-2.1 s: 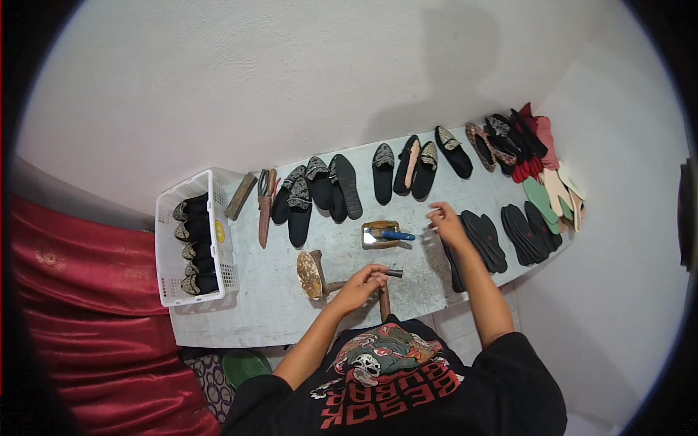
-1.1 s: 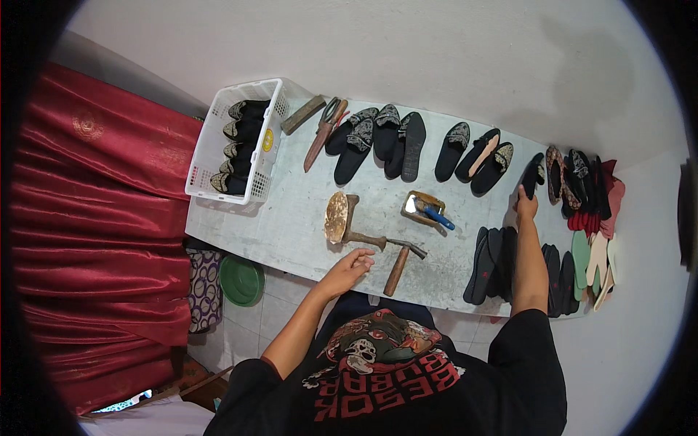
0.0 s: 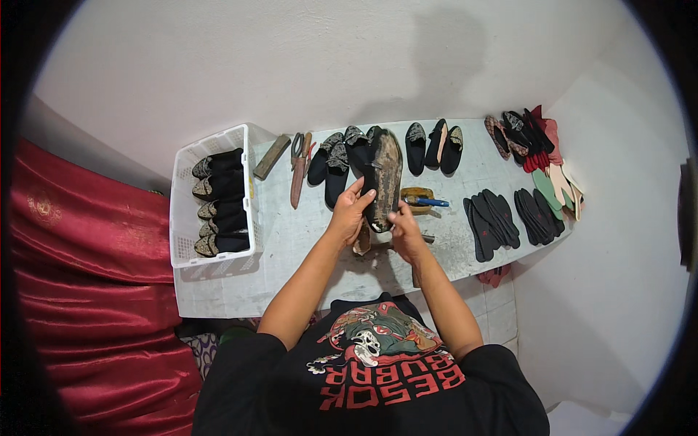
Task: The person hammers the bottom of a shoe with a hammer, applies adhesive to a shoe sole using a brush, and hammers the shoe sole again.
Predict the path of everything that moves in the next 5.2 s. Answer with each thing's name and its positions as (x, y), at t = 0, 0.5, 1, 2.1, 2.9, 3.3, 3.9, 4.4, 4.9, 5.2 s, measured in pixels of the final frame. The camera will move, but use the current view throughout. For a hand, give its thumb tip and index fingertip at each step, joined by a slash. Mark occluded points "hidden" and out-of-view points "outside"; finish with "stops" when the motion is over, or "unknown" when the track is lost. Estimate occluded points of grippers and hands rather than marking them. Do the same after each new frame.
black loafer with gold patterned toe and unsoled bottom: (383, 179) (364, 179) (357, 226) (357, 243) stops
black rubber sole: (482, 227) (482, 227) (482, 227) (482, 227) (479, 230) (477, 228) (472, 241) (432, 254) (425, 278) (412, 273)
left hand: (374, 190)/(374, 178) (357, 185)/(359, 174) (352, 236)/(351, 227) (349, 271)/(339, 253) (384, 310)/(385, 301) (404, 298)/(401, 289) (433, 283)/(430, 271) (430, 253)/(422, 247) (403, 261)/(426, 269) (387, 257)/(420, 264)
right hand: (391, 213)/(388, 199) (368, 185)/(367, 179) (363, 237)/(373, 217) (369, 264)/(371, 253) (478, 249)/(484, 246) (475, 246)/(488, 233) (473, 241)/(467, 232) (435, 299)/(432, 269) (434, 265)/(429, 250) (415, 256)/(412, 248)

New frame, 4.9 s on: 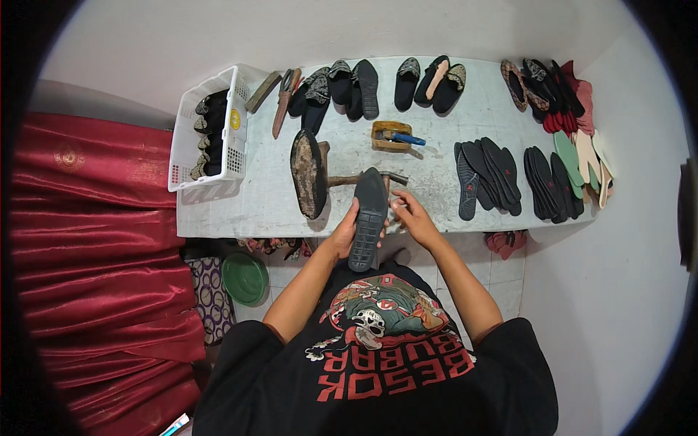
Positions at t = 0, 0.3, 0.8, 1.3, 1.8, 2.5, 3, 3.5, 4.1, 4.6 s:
black rubber sole: (369, 218) (351, 209) (355, 190) (360, 188) (361, 189) (361, 174) (366, 172) (374, 160) (375, 152) (370, 154)
blue-handled glue brush: (405, 138) (405, 138) (405, 138) (405, 138) (402, 137) (408, 128) (416, 119) (402, 103) (385, 109) (376, 131)
left hand: (355, 197)/(385, 211) (338, 191)/(374, 204) (358, 192)/(384, 205) (360, 178)/(389, 196) (353, 188)/(383, 195) (352, 170)/(380, 179) (352, 164)/(382, 166) (359, 148)/(392, 151) (361, 142)/(395, 150) (356, 145)/(391, 153)
right hand: (393, 208)/(393, 191) (370, 194)/(371, 185) (387, 169)/(388, 166) (417, 162)/(424, 161) (408, 138)/(409, 137) (416, 126)/(413, 126) (425, 117)/(420, 116) (415, 109)/(412, 101) (398, 118)/(399, 108) (388, 140)/(388, 127)

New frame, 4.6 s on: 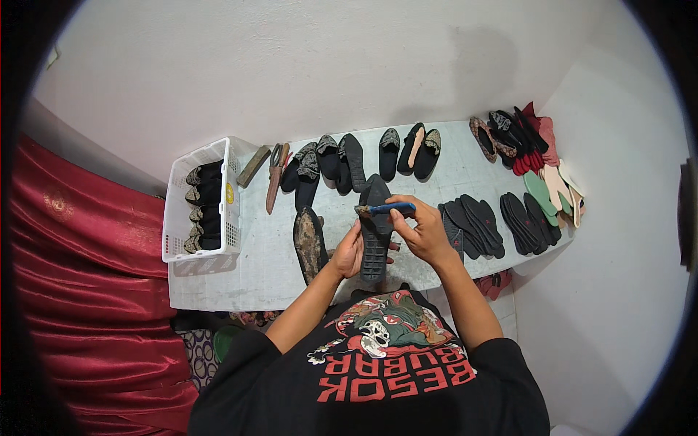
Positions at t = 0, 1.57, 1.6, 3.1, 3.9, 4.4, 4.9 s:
blue-handled glue brush: (387, 208) (412, 171) (413, 170) (420, 171) (416, 193) (412, 185) (402, 189)
left hand: (356, 219)/(387, 223) (363, 220)/(392, 219) (362, 219)/(391, 218) (362, 215)/(393, 215) (362, 212)/(393, 216) (368, 217)/(398, 222) (361, 211)/(394, 209)
right hand: (393, 214)/(391, 202) (414, 173)/(415, 167) (416, 172)/(417, 166) (412, 174)/(417, 171) (406, 195)/(415, 189) (403, 189)/(411, 182) (398, 191)/(402, 184)

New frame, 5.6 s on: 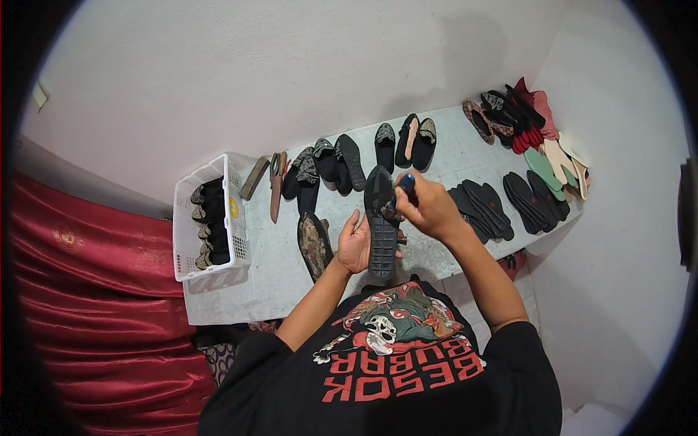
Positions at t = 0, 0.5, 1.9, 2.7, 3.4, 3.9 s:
blue-handled glue brush: (401, 189) (394, 189) (399, 194) (391, 192) (399, 178) (376, 193)
right hand: (396, 194)/(402, 187) (390, 196)/(392, 183) (395, 205)/(396, 189) (386, 206)/(387, 190) (393, 192)/(395, 177) (374, 203)/(372, 189)

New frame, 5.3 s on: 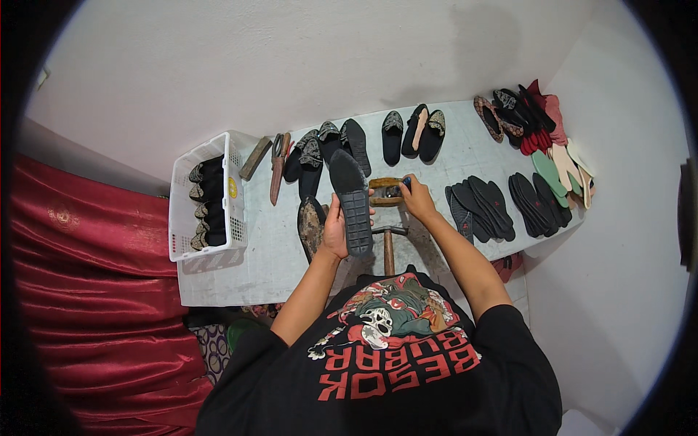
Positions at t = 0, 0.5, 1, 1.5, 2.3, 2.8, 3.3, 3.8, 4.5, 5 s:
black rubber sole: (353, 202) (364, 202) (367, 205) (371, 201) (352, 205) (351, 207) (358, 197) (371, 188) (379, 187) (378, 188)
blue-handled glue brush: (404, 184) (414, 146) (398, 159) (400, 168) (407, 170) (406, 190) (416, 179) (395, 169) (388, 166) (392, 179)
left hand: (331, 193)/(364, 187) (346, 194)/(376, 190) (348, 195)/(381, 194) (349, 192)/(382, 194) (336, 202)/(360, 189) (335, 206)/(358, 192) (343, 194)/(367, 181) (355, 182)/(379, 178) stops
right hand: (401, 183)/(405, 181) (421, 137)/(418, 140) (401, 154)/(404, 151) (397, 167)/(402, 159) (408, 166)/(412, 167) (406, 187)/(409, 183) (422, 179)/(419, 176) (404, 169)/(400, 163) (392, 166)/(394, 158) (394, 181)/(394, 173)

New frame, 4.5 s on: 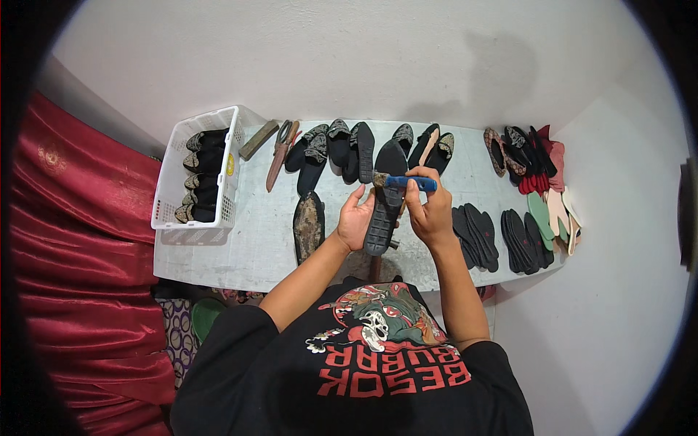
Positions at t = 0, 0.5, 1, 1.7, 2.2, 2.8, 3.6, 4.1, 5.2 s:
black rubber sole: (386, 198) (385, 199) (381, 197) (377, 195) (378, 195) (380, 198) (378, 193) (379, 190) (374, 189)
blue-handled glue brush: (405, 182) (405, 195) (395, 221) (393, 218) (415, 198) (420, 189) (417, 197) (421, 200) (408, 227)
left hand: (361, 185)/(394, 185) (358, 184)/(392, 189) (355, 181)/(392, 178) (352, 179)/(388, 174) (354, 180)/(389, 175) (365, 183)/(402, 182) (365, 184)/(398, 177) (363, 177)/(395, 167) (357, 176)/(388, 163)
right hand: (409, 183)/(411, 175) (407, 198)/(409, 189) (395, 223)/(399, 212) (396, 217)/(400, 208) (416, 199)/(419, 190) (422, 191)/(425, 183) (419, 201)/(421, 193) (422, 201)/(424, 192) (407, 224)/(410, 215)

